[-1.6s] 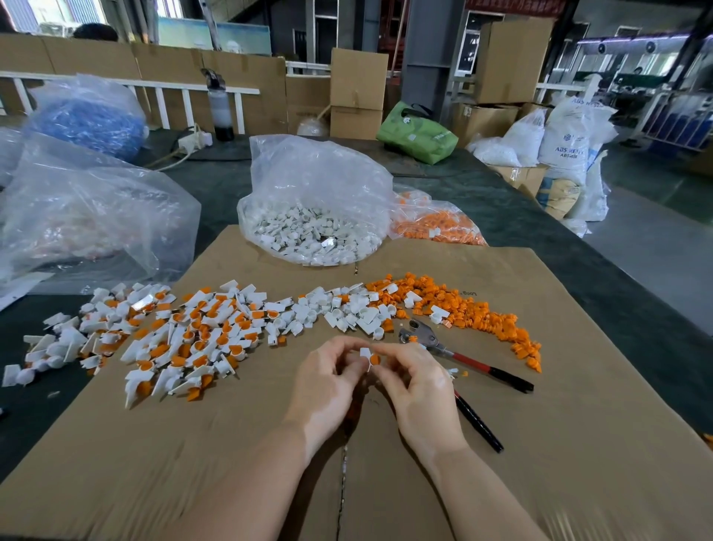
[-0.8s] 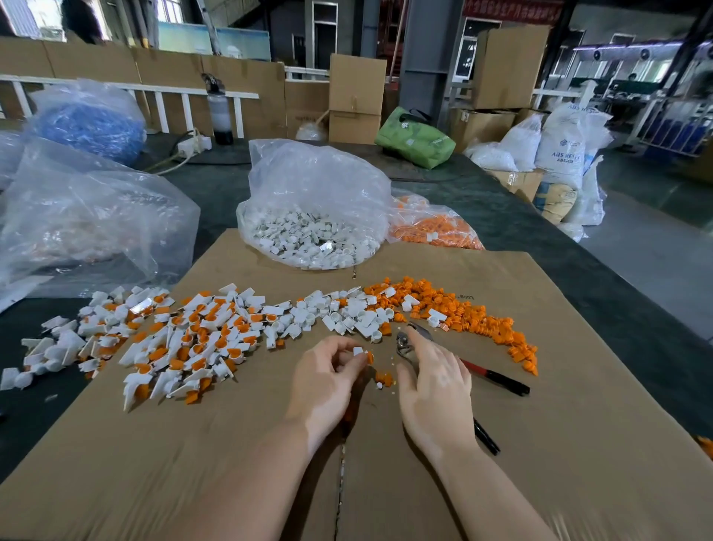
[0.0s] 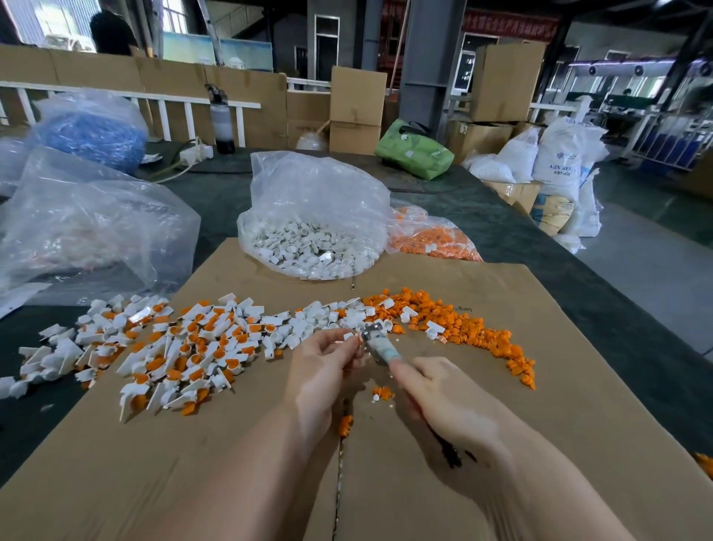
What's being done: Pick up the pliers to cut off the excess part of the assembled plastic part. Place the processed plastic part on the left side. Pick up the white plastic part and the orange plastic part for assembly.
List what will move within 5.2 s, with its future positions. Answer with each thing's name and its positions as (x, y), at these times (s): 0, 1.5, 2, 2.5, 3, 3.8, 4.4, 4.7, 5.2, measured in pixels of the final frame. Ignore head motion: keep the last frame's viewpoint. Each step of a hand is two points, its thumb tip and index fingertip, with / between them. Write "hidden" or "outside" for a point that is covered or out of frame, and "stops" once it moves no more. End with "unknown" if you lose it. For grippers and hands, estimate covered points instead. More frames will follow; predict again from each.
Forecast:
pliers with red and black handles: (412, 390) (452, 375) stops
assembled white and orange plastic part: (354, 339) (346, 358) (358, 366) (361, 366) (362, 367) (298, 356) hidden hidden hidden
left hand: (356, 336)/(356, 330) (340, 344)/(345, 332) (354, 354)/(366, 353) (361, 365)/(367, 350) (369, 375)/(369, 351) (293, 360)/(305, 334) (289, 353)/(295, 327) (327, 354)/(337, 322) (352, 356)/(359, 351)
right hand: (393, 352)/(408, 394) (418, 366)/(445, 353) (379, 368)/(366, 352) (374, 371)/(365, 365) (373, 372)/(363, 363) (433, 354)/(422, 347) (485, 359)/(465, 329) (482, 344)/(466, 338) (406, 394)/(392, 378)

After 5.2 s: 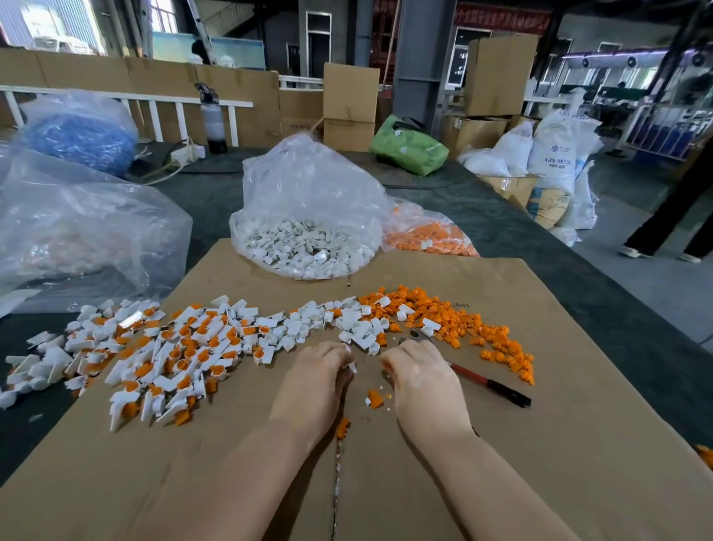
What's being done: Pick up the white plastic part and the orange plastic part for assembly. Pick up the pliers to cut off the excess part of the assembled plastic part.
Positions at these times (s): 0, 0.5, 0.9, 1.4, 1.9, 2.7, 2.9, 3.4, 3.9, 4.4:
pliers with red and black handles: (455, 377) (455, 377) (455, 377) (455, 377) (455, 377) (455, 377) (455, 377) (455, 377) (440, 380) (413, 377)
small white plastic part: (351, 366) (357, 365) (350, 363) (352, 363) (357, 360) (359, 364) (356, 365) (355, 365) (353, 356) (347, 339)
small orange plastic part: hidden (383, 370) (378, 366) (375, 363) (375, 363) (367, 369) (367, 371) (366, 371) (364, 361) (354, 341)
left hand: (348, 357)/(355, 351) (360, 369)/(355, 372) (355, 363)/(358, 355) (349, 352)/(353, 347) (356, 359)/(361, 348) (356, 366)/(362, 362) (356, 368)/(366, 355) (362, 366)/(371, 358) (362, 356)/(363, 349) (351, 338)/(350, 332)
right hand: (404, 394)/(389, 378) (401, 404)/(385, 366) (386, 368)/(373, 356) (377, 366)/(379, 369) (376, 369)/(381, 379) (365, 377)/(372, 378) (367, 379)/(364, 355) (369, 376)/(360, 355) (415, 379)/(451, 344) (392, 347)/(410, 383)

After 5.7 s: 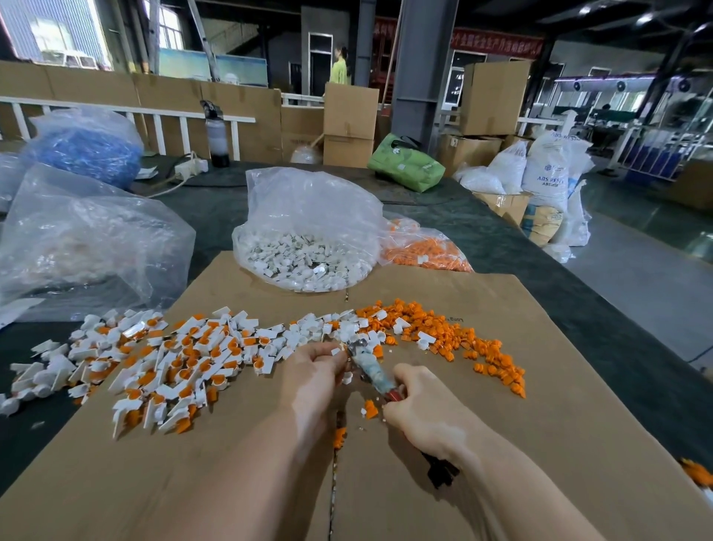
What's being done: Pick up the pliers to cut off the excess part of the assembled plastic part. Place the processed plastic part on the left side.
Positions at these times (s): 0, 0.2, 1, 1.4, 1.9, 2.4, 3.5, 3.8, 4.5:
pliers with red and black handles: (397, 397) (404, 395) (443, 394) stops
small white plastic part: (339, 351) (333, 350) (356, 377) (356, 379) (354, 375) (300, 368) (262, 368) stops
small orange plastic part: (345, 354) (342, 351) (354, 387) (353, 388) (355, 384) (307, 367) (270, 370) stops
left hand: (341, 355)/(343, 347) (338, 354)/(338, 345) (352, 371)/(362, 369) (366, 391)/(364, 368) (360, 388)/(360, 364) (305, 367)/(311, 350) (362, 379)/(367, 378) (356, 375)/(359, 375) (350, 378)/(359, 366)
right hand: (384, 399)/(389, 395) (377, 403)/(390, 395) (360, 389)/(353, 380) (360, 388)/(359, 389) (379, 377)/(370, 369) (368, 396)/(377, 401) (365, 381)/(368, 385) (363, 381)/(372, 396) (357, 393)/(366, 386)

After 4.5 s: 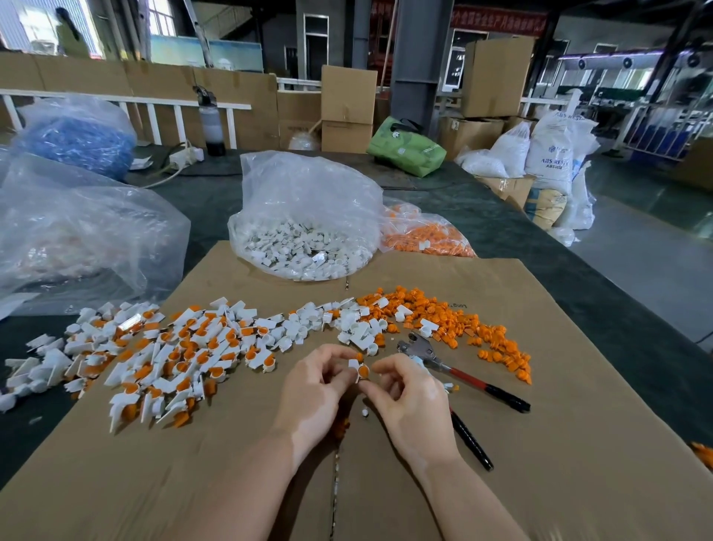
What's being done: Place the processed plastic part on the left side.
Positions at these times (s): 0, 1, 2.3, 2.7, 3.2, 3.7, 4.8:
pliers with red and black handles: (448, 382) (448, 382) (401, 389) (394, 388) (400, 387) (422, 372) (446, 373)
small white plastic part: (355, 365) (355, 366) (344, 344) (338, 339) (338, 340) (329, 344) (355, 367)
small orange plastic part: (363, 371) (365, 372) (352, 347) (347, 342) (347, 343) (338, 349) (355, 375)
left hand: (352, 368)/(361, 355) (362, 367)/(363, 360) (351, 350)/(349, 343) (343, 344)/(342, 336) (344, 346)/(342, 338) (336, 349)/(335, 335) (363, 381)/(365, 354)
right hand: (359, 383)/(368, 375) (368, 377)/(359, 357) (382, 359)/(395, 401) (375, 353)/(377, 401) (368, 363)/(393, 392) (394, 361)/(409, 364) (377, 369)/(366, 362)

